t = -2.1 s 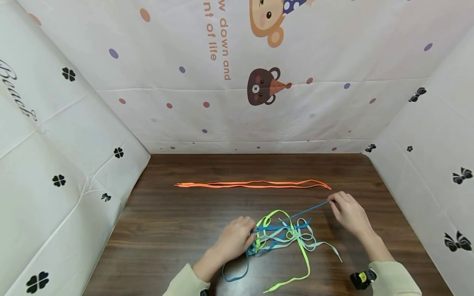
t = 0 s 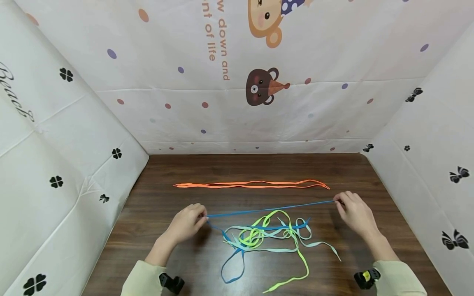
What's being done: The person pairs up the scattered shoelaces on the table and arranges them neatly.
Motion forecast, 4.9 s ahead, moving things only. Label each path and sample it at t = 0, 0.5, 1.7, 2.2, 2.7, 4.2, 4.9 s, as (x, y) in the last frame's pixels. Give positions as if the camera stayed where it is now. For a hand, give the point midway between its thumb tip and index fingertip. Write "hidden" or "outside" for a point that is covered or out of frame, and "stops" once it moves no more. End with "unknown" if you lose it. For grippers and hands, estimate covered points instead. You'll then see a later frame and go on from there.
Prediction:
blue shoelace: (259, 210) (260, 209) (253, 200) stops
left hand: (207, 221) (193, 219) (171, 202) (171, 197) (174, 193) (178, 199) (182, 199)
right hand: (340, 205) (342, 206) (339, 201) (335, 196) (332, 194) (329, 198) (327, 200)

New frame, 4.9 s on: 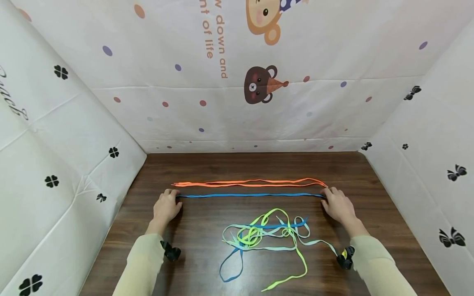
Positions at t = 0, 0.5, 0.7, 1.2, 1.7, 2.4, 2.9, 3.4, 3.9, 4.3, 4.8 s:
blue shoelace: (239, 247) (239, 247) (239, 247) (239, 247) (240, 247) (240, 246) (241, 247) (266, 225) (264, 221) (255, 217) (249, 215)
left hand: (180, 198) (192, 201) (199, 202) (214, 207) (227, 212) (246, 217) (260, 222) (266, 227) (261, 225) (252, 219) (242, 219)
right hand: (326, 198) (315, 206) (309, 211) (303, 224) (304, 227) (307, 220) (311, 212) (314, 206) (320, 206) (321, 207) (324, 207)

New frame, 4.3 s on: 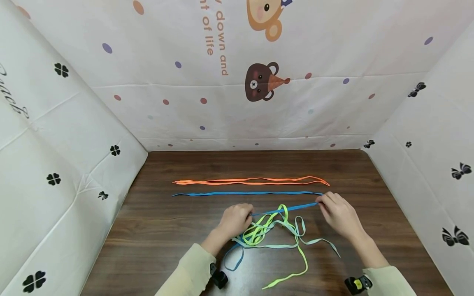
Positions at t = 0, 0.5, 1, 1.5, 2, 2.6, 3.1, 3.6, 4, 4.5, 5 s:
blue shoelace: (256, 215) (250, 213) (248, 211) (247, 208) (244, 219) (252, 218) (238, 219) (243, 219) stops
left hand: (253, 217) (242, 217) (227, 214) (213, 214) (215, 223) (250, 216) (282, 217) (297, 214) (294, 221) (293, 223) (284, 225)
right hand: (322, 205) (325, 205) (330, 206) (327, 203) (320, 203) (313, 205) (310, 207) (315, 207) (318, 208) (321, 207) (324, 207)

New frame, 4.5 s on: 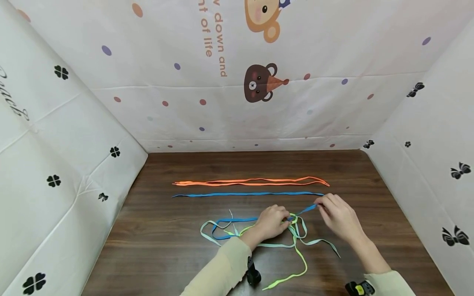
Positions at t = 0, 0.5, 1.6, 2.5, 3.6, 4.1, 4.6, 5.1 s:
blue shoelace: (243, 220) (241, 220) (250, 220) (252, 212) (255, 210) (252, 205) (250, 200) (251, 196)
left hand: (293, 224) (284, 225) (240, 228) (211, 222) (179, 215) (168, 207) (169, 200) (173, 197)
right hand: (321, 207) (324, 208) (330, 208) (343, 205) (342, 208) (340, 207) (335, 202) (334, 197)

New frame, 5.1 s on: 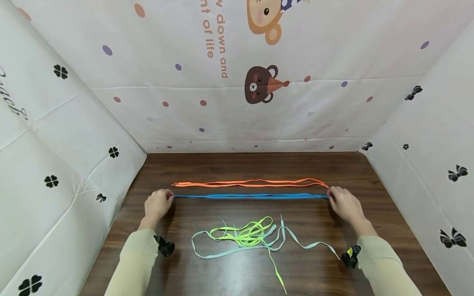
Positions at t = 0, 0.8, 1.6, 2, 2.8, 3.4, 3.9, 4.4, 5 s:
left hand: (172, 198) (175, 198) (177, 199) (185, 204) (222, 219) (226, 226) (221, 225) (206, 222) (184, 220)
right hand: (333, 198) (330, 199) (330, 199) (329, 199) (307, 205) (290, 216) (278, 226) (266, 242) (263, 251)

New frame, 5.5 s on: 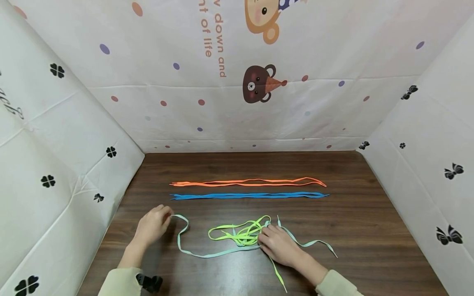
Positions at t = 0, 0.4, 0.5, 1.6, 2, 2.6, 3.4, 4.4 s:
pale mint shoelace: (226, 252) (223, 250) (223, 250) (231, 218) (230, 214) (234, 212) (241, 207) (245, 208)
left hand: (170, 219) (165, 219) (164, 220) (154, 218) (150, 216) (152, 213) (160, 210) (166, 211)
right hand: (262, 248) (267, 240) (268, 239) (290, 221) (294, 220) (308, 213) (323, 207) (325, 208)

